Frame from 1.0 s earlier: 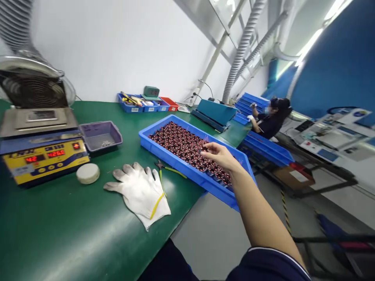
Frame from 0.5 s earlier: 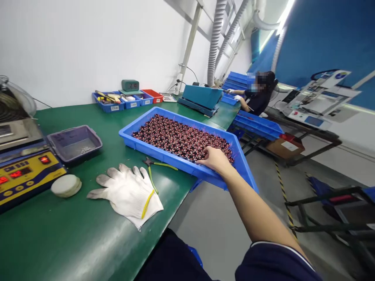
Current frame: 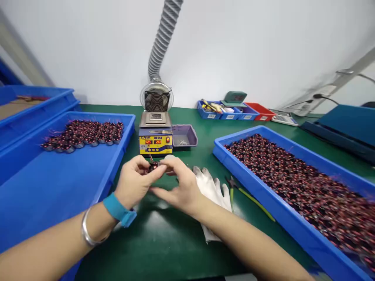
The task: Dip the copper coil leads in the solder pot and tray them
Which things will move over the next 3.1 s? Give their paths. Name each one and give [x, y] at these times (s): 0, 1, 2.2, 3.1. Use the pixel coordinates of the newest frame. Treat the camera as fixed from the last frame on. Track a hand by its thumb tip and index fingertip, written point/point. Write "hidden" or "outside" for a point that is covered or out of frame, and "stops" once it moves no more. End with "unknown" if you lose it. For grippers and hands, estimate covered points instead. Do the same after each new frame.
copper coil with red leads: [153, 166] [156, 97] [158, 95] [163, 102]
left hand: [162, 162]/[148, 165] [167, 171]/[160, 166] [167, 173]/[161, 167] [169, 178]/[163, 170]
right hand: [157, 185]/[161, 166] [151, 93]/[158, 97] [151, 84]/[158, 94] [163, 96]/[165, 106]

